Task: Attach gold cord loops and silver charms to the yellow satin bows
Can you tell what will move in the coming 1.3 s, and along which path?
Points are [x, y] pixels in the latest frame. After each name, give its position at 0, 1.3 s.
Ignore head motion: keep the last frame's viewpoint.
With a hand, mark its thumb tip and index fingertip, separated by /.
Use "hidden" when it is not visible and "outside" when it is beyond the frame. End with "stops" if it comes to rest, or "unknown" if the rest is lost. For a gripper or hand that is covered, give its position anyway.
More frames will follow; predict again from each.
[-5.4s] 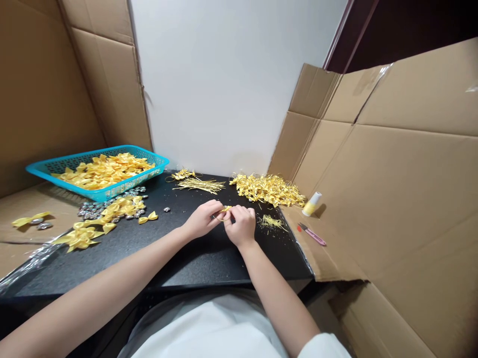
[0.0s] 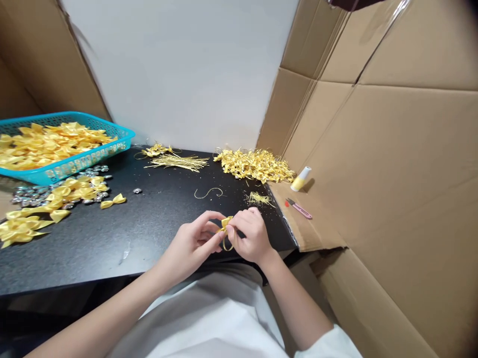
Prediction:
yellow satin bow with gold cord loop: [227, 225] [230, 235]
pink thread snips: [300, 209] [281, 216]
right hand: [227, 227]/[226, 234] [283, 217]/[277, 214]

